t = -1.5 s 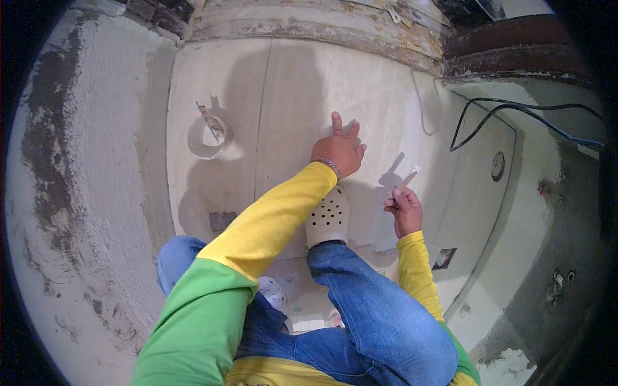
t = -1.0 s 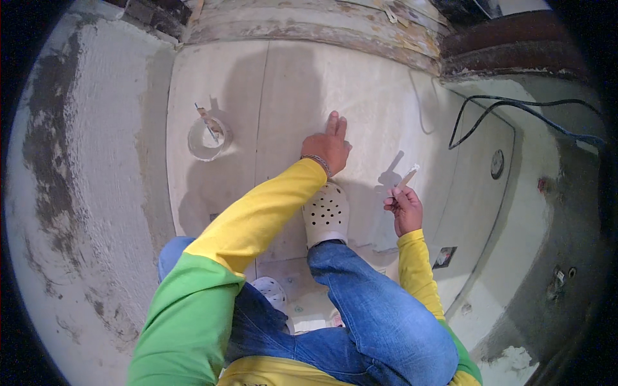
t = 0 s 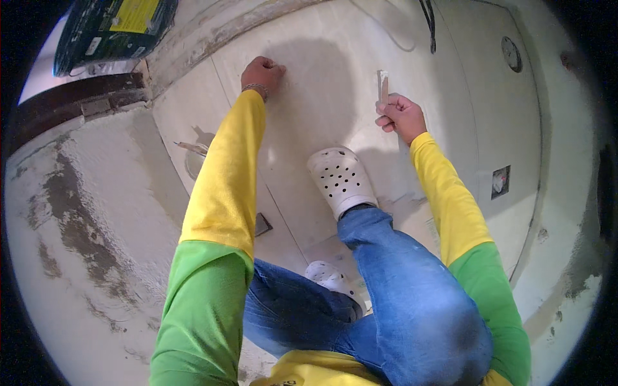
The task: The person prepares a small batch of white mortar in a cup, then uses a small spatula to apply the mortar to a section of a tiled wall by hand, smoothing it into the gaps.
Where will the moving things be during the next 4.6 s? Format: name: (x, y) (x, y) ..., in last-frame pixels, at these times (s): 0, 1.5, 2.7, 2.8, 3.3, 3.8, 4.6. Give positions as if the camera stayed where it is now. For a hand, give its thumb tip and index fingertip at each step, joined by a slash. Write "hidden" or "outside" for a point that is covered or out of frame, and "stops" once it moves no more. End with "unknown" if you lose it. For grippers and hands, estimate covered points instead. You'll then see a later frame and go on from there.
left hand: (289, 75)/(271, 66) (297, 75)/(275, 67) (291, 75)/(281, 70) (289, 80)/(289, 74) (277, 96)/(294, 85) (278, 95)/(295, 85) (278, 96)/(289, 87)

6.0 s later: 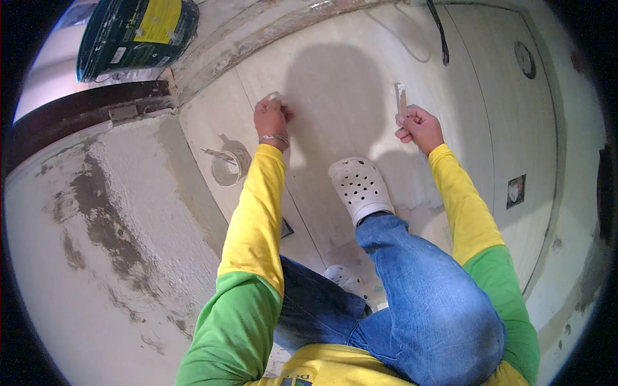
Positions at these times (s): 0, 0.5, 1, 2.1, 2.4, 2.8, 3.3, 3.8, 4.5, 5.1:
small flat wooden spatula stick: (403, 102) (401, 99) (406, 103) (271, 158) (268, 176) (266, 185) (226, 189) (222, 191) (224, 193) (220, 190)
small plastic mortar cup: (227, 167) (227, 167) (227, 167) (227, 167) (227, 167) (227, 167) (227, 167) (224, 171) (227, 185) (227, 185)
left hand: (276, 96)/(275, 93) (335, 113)/(317, 93) (362, 109)/(342, 86) (245, 202)/(236, 195) (266, 199)/(270, 193) (265, 197)/(276, 191) (233, 191)/(236, 188) (229, 191)/(232, 186) (226, 198)/(231, 194) (224, 195)/(228, 189)
right hand: (400, 116)/(399, 114) (400, 114)/(399, 113) (403, 115)/(403, 113) (281, 166)/(283, 162) (277, 189)/(281, 184) (275, 197)/(279, 193) (251, 175)/(246, 166) (236, 178)/(240, 170) (261, 187)/(252, 177) (285, 201)/(285, 194)

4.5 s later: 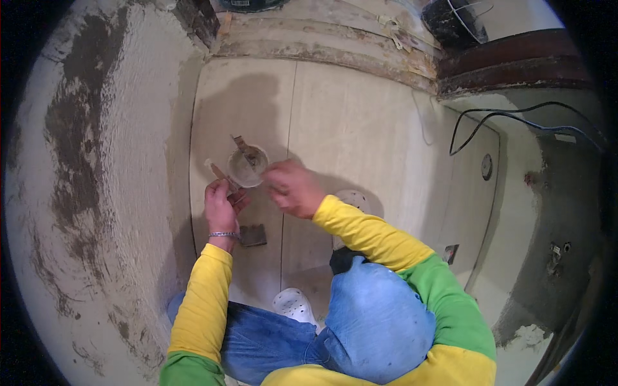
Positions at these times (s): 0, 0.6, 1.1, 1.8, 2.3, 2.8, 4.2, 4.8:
small flat wooden spatula stick: (218, 173) (213, 168) (237, 166) (288, 178) (292, 186) (291, 189) (293, 192) (329, 186)
left hand: (221, 179)/(223, 177) (218, 175)/(219, 171) (240, 174)/(243, 176) (262, 194)/(247, 176) (246, 194)/(232, 179) (241, 199)/(223, 191) (250, 195)/(241, 174) (315, 165)/(312, 147)
right hand: (275, 184)/(269, 170) (293, 208)/(290, 201) (262, 197)/(257, 181) (295, 193)/(294, 193) (293, 200)/(293, 200) (294, 202)/(293, 202) (296, 204)/(295, 204) (333, 203)/(329, 203)

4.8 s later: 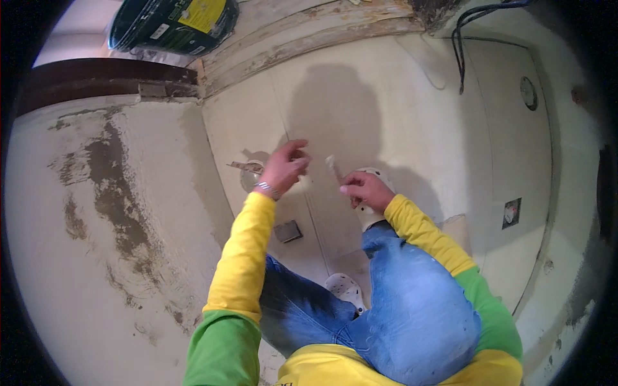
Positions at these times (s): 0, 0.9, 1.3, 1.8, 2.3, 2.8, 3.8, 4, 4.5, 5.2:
small flat wooden spatula stick: (337, 172) (433, 142) stops
left hand: (309, 159)/(306, 142) (362, 135)/(339, 109) (364, 137)/(342, 111) (362, 135)/(345, 109) (349, 128)/(342, 107) (343, 135)/(333, 110) (348, 138)/(339, 112) (355, 142)/(350, 116) (378, 143)/(367, 116) (373, 142)/(362, 128)
right hand: (343, 188)/(343, 188) (427, 152)/(428, 154) stops

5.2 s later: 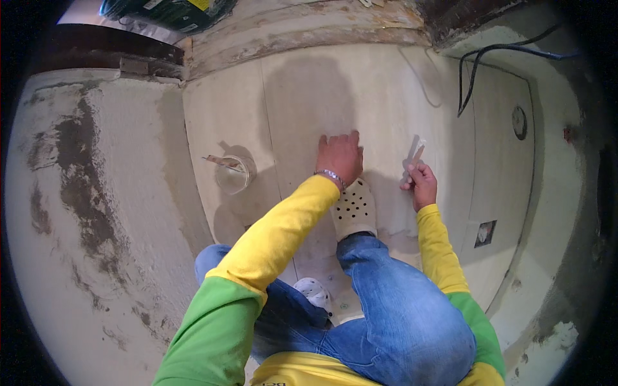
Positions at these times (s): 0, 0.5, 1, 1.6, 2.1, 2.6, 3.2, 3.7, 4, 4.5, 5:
small flat wooden spatula stick: (417, 155) (390, 148) (321, 142) (300, 154) (303, 161) (276, 201) hidden hidden hidden hidden hidden
small plastic mortar cup: (232, 174) (232, 174) (232, 174) (232, 174) (234, 168) (263, 208) hidden hidden hidden hidden hidden
left hand: (357, 149)/(346, 133) (294, 195)/(286, 205) (241, 208)/(242, 202) (195, 192)/(218, 199) (257, 173)/(209, 155) (281, 231)/(220, 179) unknown
right hand: (411, 164)/(411, 167) (384, 159)/(386, 160) (319, 157)/(323, 156) (299, 169)/(302, 166) (295, 170)/(298, 169) (294, 216)/(304, 210) unknown

